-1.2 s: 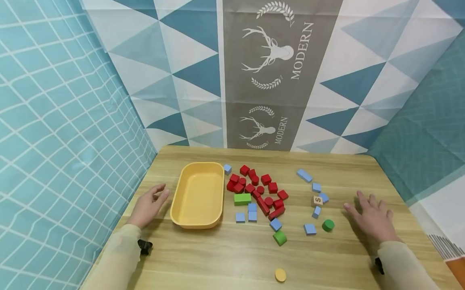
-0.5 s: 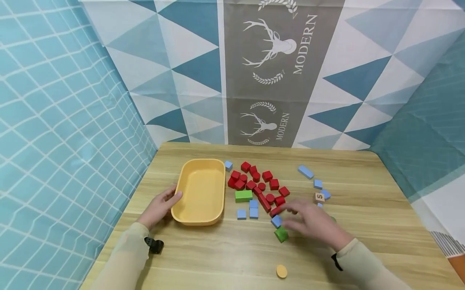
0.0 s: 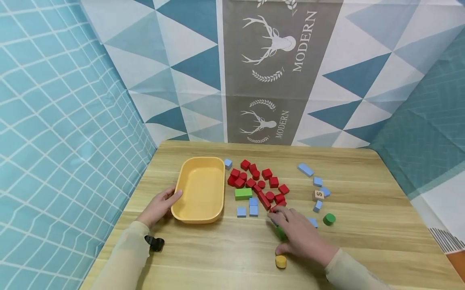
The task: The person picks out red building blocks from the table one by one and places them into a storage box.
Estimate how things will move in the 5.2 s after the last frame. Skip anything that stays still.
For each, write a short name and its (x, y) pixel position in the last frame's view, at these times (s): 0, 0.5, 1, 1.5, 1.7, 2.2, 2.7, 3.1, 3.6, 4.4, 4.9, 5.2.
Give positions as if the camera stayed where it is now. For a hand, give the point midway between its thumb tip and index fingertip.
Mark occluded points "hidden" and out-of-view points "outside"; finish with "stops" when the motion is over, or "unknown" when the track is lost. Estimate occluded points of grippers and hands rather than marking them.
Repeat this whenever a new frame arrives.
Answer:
yellow storage box: (199, 190) (199, 190) (201, 193) (208, 199) stops
long red cylinder block: (277, 208) (260, 206) (242, 204) (223, 202) (223, 207) (222, 222) stops
flat red rectangular block: (264, 200) (264, 200) (264, 200) (264, 200) (264, 200) (264, 200) (264, 200) (263, 197) hidden hidden (220, 204) (220, 210)
left hand: (175, 188) (176, 189) (178, 191) (182, 200) stops
right hand: (267, 236) (266, 222) (256, 218) (213, 225) (212, 231) (224, 238) (247, 219) (257, 212) (252, 199) (213, 212) (211, 218) (219, 213)

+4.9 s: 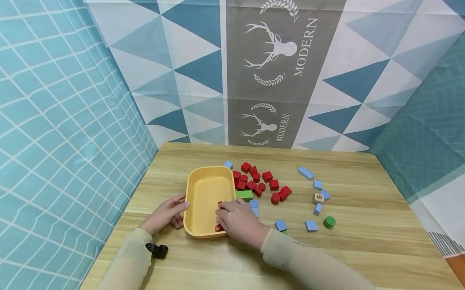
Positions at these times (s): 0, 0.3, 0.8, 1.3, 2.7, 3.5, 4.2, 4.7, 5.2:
red square block: (286, 191) (286, 191) (286, 191) (284, 192) (226, 196) (224, 202) stops
right hand: (212, 219) (220, 214) (280, 188) (278, 195) (219, 199) (219, 203) (221, 198) (273, 196) (277, 202)

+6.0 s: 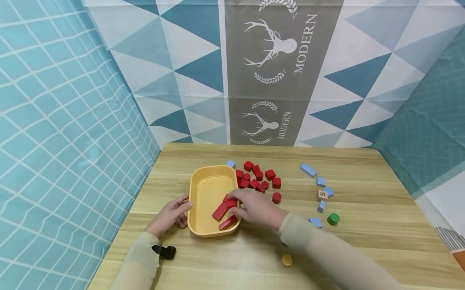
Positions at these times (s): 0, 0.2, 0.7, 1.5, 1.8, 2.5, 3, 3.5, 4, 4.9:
short red cylinder block: (232, 205) (225, 212) hidden hidden hidden (230, 213) stops
short red cylinder block: (276, 197) (276, 197) (276, 197) (276, 197) (276, 197) (276, 197) (275, 199) (257, 193) (206, 216) (209, 219)
right hand: (226, 207) (217, 214) (218, 218) (218, 217) (218, 217) (263, 185) (267, 202) (246, 194) (197, 218) (198, 223)

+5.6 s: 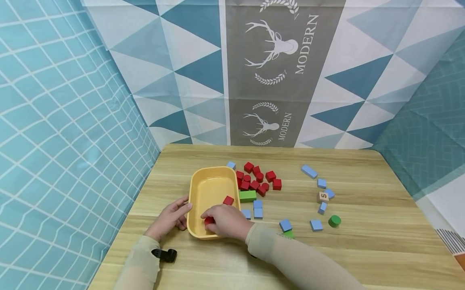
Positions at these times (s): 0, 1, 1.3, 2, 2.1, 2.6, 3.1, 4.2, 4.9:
small red block: (261, 191) (261, 191) (260, 190) (258, 188) (256, 187) (240, 180) (215, 202) stops
right hand: (198, 226) (198, 219) (226, 185) (253, 189) (255, 189) (235, 182) (211, 205) (234, 177) (234, 185)

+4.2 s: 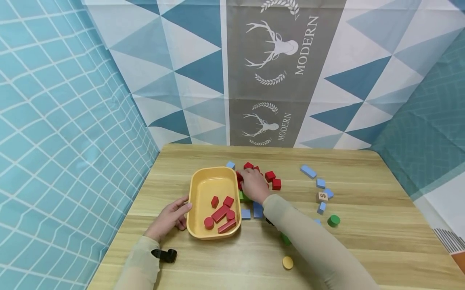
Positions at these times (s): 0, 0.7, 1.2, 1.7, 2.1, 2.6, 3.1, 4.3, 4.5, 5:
yellow storage box: (214, 203) (212, 203) (207, 205) (207, 204) (207, 204) (207, 204) (207, 204) (210, 195) stops
red cube block: hidden (241, 185) (247, 188) (240, 172) (225, 191) (230, 179) stops
red cube block: (239, 176) (239, 176) (239, 176) (239, 176) (239, 176) (239, 176) (240, 180) (243, 184) (236, 165) (222, 189)
right hand: (234, 177) (233, 185) (241, 194) (234, 174) (219, 188) (240, 171) (237, 183) (240, 185) (230, 171) (217, 192)

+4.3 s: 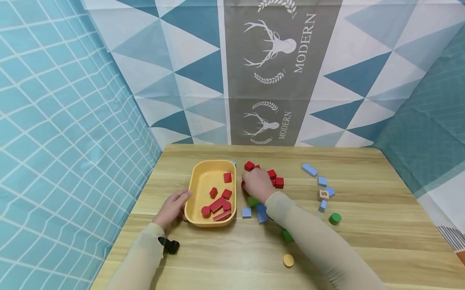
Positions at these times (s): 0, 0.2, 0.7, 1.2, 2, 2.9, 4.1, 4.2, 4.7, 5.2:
red cube block: (243, 183) (236, 164) (222, 188) (222, 190) (218, 189) stops
red cube block: (249, 166) (249, 166) (249, 166) (249, 166) (249, 166) hidden (216, 168) (208, 183) (206, 194) (205, 204)
right hand: (241, 183) (230, 170) (218, 191) (215, 192) (216, 193) (240, 161) (211, 172) (204, 185) (201, 198) (199, 206)

